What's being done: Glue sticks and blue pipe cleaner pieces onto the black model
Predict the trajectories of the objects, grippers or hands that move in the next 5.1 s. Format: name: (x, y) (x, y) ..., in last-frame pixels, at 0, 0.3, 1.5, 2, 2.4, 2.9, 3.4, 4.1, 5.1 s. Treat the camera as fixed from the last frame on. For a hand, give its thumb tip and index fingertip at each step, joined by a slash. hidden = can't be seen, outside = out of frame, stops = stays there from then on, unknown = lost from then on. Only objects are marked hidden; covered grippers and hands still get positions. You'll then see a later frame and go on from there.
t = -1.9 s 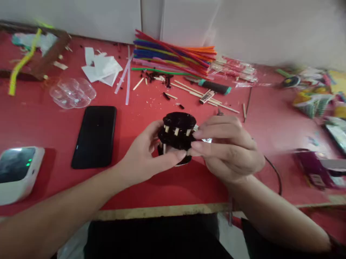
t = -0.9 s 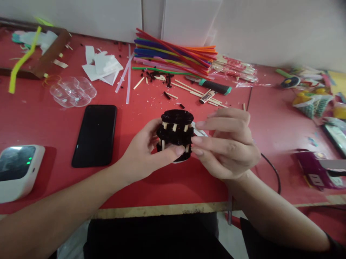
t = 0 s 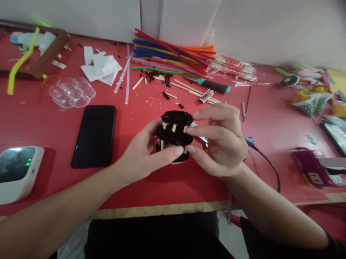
black tiered model with wooden pillars: (176, 135) (175, 134) (162, 119) (161, 113) (164, 117) (165, 119) (163, 118) (142, 102) (146, 107)
blue hot glue gun: (249, 142) (249, 142) (239, 127) (236, 134) (231, 146) (233, 146) (231, 146) (195, 140) (187, 142)
short black pipe cleaner piece: (181, 106) (181, 106) (181, 106) (181, 106) (181, 106) (181, 106) (181, 106) (181, 106) (183, 99)
left hand: (183, 148)/(179, 126) (183, 147)/(179, 127) (169, 128)/(168, 116) (170, 126)/(156, 107) (176, 135)/(159, 113) (177, 138)/(157, 112) (176, 136)/(157, 111) (154, 111)/(140, 101) (155, 114)/(143, 102)
right hand: (189, 143)/(188, 135) (188, 143)/(190, 132) (238, 140)/(238, 125) unknown

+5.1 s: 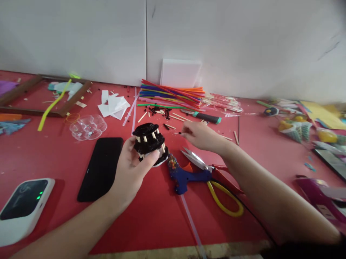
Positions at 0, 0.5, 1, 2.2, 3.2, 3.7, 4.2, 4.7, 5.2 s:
black tiered model with wooden pillars: (150, 143) (157, 150) (163, 155) (163, 155) (160, 152) (160, 152) (160, 152) (159, 152) (155, 148)
short black pipe cleaner piece: (180, 133) (185, 136) (181, 149) hidden hidden hidden hidden hidden hidden
left hand: (157, 150)/(147, 138) (164, 158)/(154, 145) (169, 167)/(162, 147) (171, 168)/(162, 149) (171, 169)/(157, 144) (172, 169)/(157, 146) (171, 170)/(157, 146) (171, 167)/(155, 145) (166, 161)/(151, 142)
right hand: (184, 135)/(185, 138) (181, 144)/(179, 132) (178, 159)/(177, 147) (174, 160)/(170, 153) (174, 161)/(172, 156) (174, 162)/(170, 164) (172, 163)/(169, 161) (185, 154)/(194, 152) (185, 165)/(182, 169)

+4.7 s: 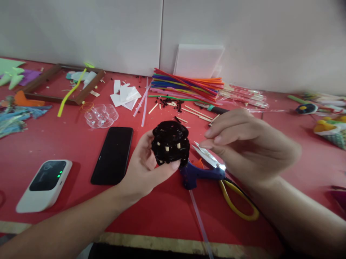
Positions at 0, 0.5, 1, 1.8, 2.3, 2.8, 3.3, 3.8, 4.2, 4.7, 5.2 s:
black tiered model with wooden pillars: (171, 144) (167, 140) (173, 143) (160, 124) (166, 129) (176, 137) (177, 139) (182, 143) (182, 144) (180, 142) (178, 140)
blue hot glue gun: (194, 175) (194, 175) (194, 175) (191, 171) (235, 152) outside (244, 169) (238, 172) (240, 174) (240, 175) (235, 173)
left hand: (183, 161)/(166, 136) (177, 155)/(162, 133) (179, 159)/(164, 131) (156, 126)/(158, 123) (162, 133)/(167, 132) (171, 142)/(170, 135) (174, 145)/(173, 136) (178, 149)/(176, 140) (179, 149)/(176, 139) (177, 149)/(174, 138) (175, 148)/(172, 135)
right hand: (200, 148)/(213, 147) (200, 160)/(196, 164) (214, 118)/(217, 132) (209, 181)/(203, 171) (244, 159)/(237, 149) outside/(342, 158) (219, 169)/(216, 166) (223, 175)/(220, 172) (226, 175)/(222, 174) (227, 175)/(226, 176) (224, 176)/(225, 177)

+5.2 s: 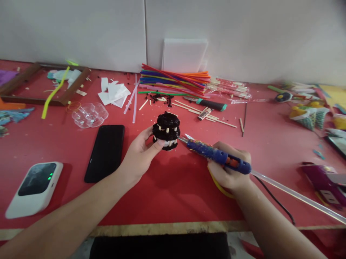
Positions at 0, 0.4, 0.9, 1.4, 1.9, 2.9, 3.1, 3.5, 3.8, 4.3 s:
black tiered model with wooden pillars: (167, 132) (164, 132) (165, 141) stops
blue hot glue gun: (217, 155) (213, 146) (220, 153) (220, 153) (220, 153) (246, 147) (248, 150) stops
scissors with yellow and red handles: (215, 178) (215, 178) (215, 178) (215, 178) (215, 178) (215, 178) (215, 178) (216, 169) (222, 215) (216, 220)
longer black pipe cleaner piece: (168, 114) (168, 114) (168, 114) (168, 107) (183, 167) (192, 176) (187, 164) (181, 156) stops
left hand: (165, 140)/(162, 128) (163, 139)/(158, 126) (159, 159)/(155, 126) (159, 153)/(155, 125) (171, 166)/(181, 166) (180, 169)/(178, 178) (176, 163)/(176, 169) (172, 161)/(172, 166) (172, 160)/(170, 165) (171, 162)/(169, 168)
right hand: (212, 162)/(212, 162) (222, 155)/(211, 142) (201, 124)/(199, 125) (173, 110)/(170, 111) (196, 159)/(189, 160) (265, 146)/(252, 142) (257, 154)/(242, 146) (215, 177)/(225, 181) (214, 217)/(223, 243) (206, 224)/(209, 236)

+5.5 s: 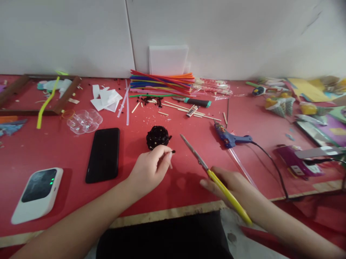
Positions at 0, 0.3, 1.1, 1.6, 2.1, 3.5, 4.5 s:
black tiered model with wooden pillars: (157, 137) (157, 137) (157, 139) (162, 138) (164, 139) (165, 139) (160, 136)
scissors with yellow and red handles: (210, 173) (196, 151) (193, 159) stops
longer black pipe cleaner piece: (174, 152) (177, 156) (180, 135) (178, 140) (174, 141) (174, 145) (173, 142)
left hand: (170, 155)/(171, 158) (172, 158)/(176, 160) (165, 156)/(150, 124) (168, 146)/(157, 135) (170, 150)/(158, 137) (169, 150)/(158, 137) (169, 151)/(149, 130)
right hand: (198, 181)/(216, 189) (200, 157)/(204, 159) (180, 140)/(184, 140) (177, 145)/(177, 134) (174, 146)/(178, 126) (173, 149)/(174, 143) (176, 143)/(176, 142)

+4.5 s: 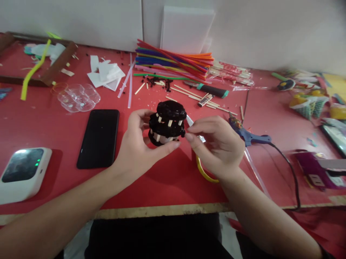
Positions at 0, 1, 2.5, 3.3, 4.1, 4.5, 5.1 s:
black tiered model with wooden pillars: (168, 124) (169, 125) (164, 120) (152, 100) (139, 114) (151, 113) (164, 111)
blue hot glue gun: (245, 135) (245, 135) (245, 135) (245, 135) (245, 135) (245, 135) (271, 141)
longer black pipe cleaner piece: (183, 133) (187, 136) hidden (178, 127) (178, 127) (178, 127) hidden
left hand: (177, 144)/(154, 115) (176, 145)/(156, 116) (172, 130)/(165, 118) (142, 101)/(159, 106) (141, 114)/(154, 115) (145, 109)/(161, 116) (154, 114)/(165, 103)
right hand: (188, 135)/(188, 134) (191, 139)/(192, 143) (225, 113)/(226, 121) (179, 135)/(186, 143) (200, 161)/(197, 159) (257, 137)/(257, 126) (230, 141)/(230, 136)

